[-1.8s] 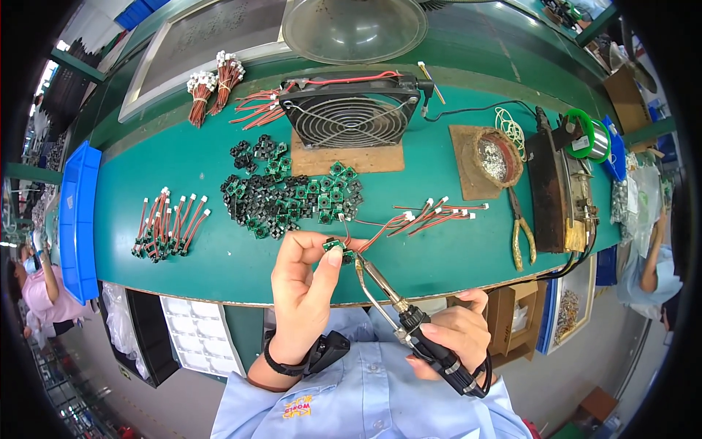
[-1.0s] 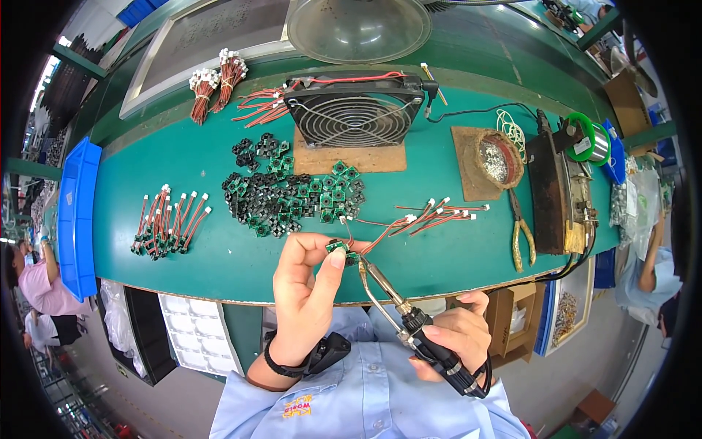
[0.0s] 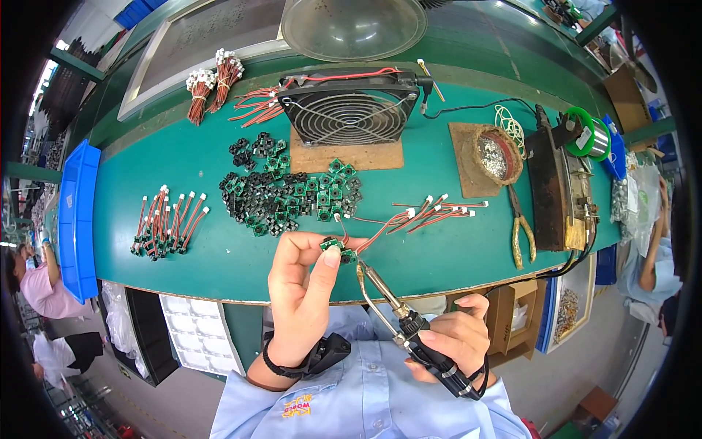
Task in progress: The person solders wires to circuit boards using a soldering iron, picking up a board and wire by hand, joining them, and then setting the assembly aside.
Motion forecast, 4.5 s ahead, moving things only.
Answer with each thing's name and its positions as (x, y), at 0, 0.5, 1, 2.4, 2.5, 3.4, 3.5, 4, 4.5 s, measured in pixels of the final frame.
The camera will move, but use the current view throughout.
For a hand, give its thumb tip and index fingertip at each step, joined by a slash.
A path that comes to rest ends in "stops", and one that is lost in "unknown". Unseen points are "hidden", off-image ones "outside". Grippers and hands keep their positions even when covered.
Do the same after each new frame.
soldering iron: (417, 330) (508, 261) (455, 222) (470, 262) (469, 264) (452, 263) (449, 257) (444, 260) (428, 262)
pair of wired green circuit boards: (340, 250) (338, 263) (153, 249) hidden hidden hidden hidden hidden hidden
small green circuit boards: hidden hidden hidden hidden hidden hidden (333, 275) (382, 311) (378, 315)
pile of small circuit boards: (288, 199) (288, 199) (288, 199) (293, 200) (306, 209) (344, 213) stops
left hand: (332, 250)/(332, 243) (324, 256)/(334, 253) (152, 256)/(151, 249) (265, 229)/(242, 186) (285, 243)/(262, 198) (347, 291)/(350, 277) (339, 290)/(336, 277) (369, 304)/(380, 294) (370, 305)/(379, 288)
right hand: (403, 361)/(423, 335) (492, 254)/(510, 233) (446, 239)/(447, 220) (432, 284)/(456, 275) (432, 284)/(455, 277) (417, 295)/(445, 278) (411, 298)/(443, 275) (402, 318)/(441, 284) (387, 321)/(421, 283)

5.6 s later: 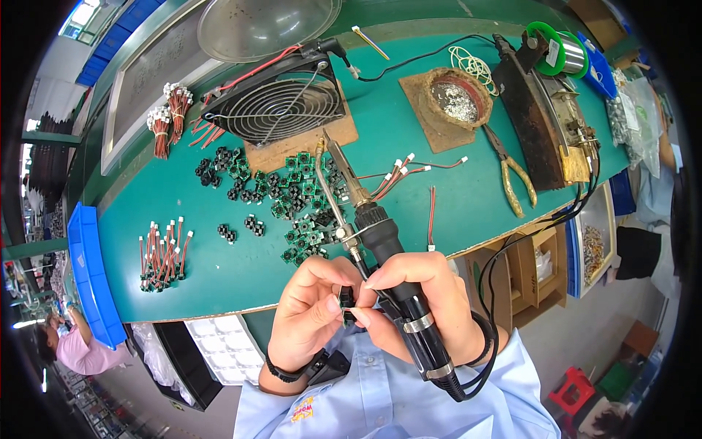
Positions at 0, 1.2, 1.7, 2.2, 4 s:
soldering iron: (384, 246) (395, 238) (428, 212) (425, 296) (416, 310)
small green circuit boards: (347, 304) (352, 296) (357, 287) (318, 243) (315, 247)
red and black wires with white connectors: hidden (376, 293) (391, 263) (346, 207) (345, 208)
left hand: (329, 300)/(341, 280) (347, 302)/(342, 282) (348, 289)/(338, 279) (314, 250)/(300, 244) (318, 250)/(304, 245)
right hand: (357, 311)/(379, 275) (369, 301)/(381, 258) (380, 285)/(411, 227) (413, 338)/(434, 288) (409, 336)/(417, 307)

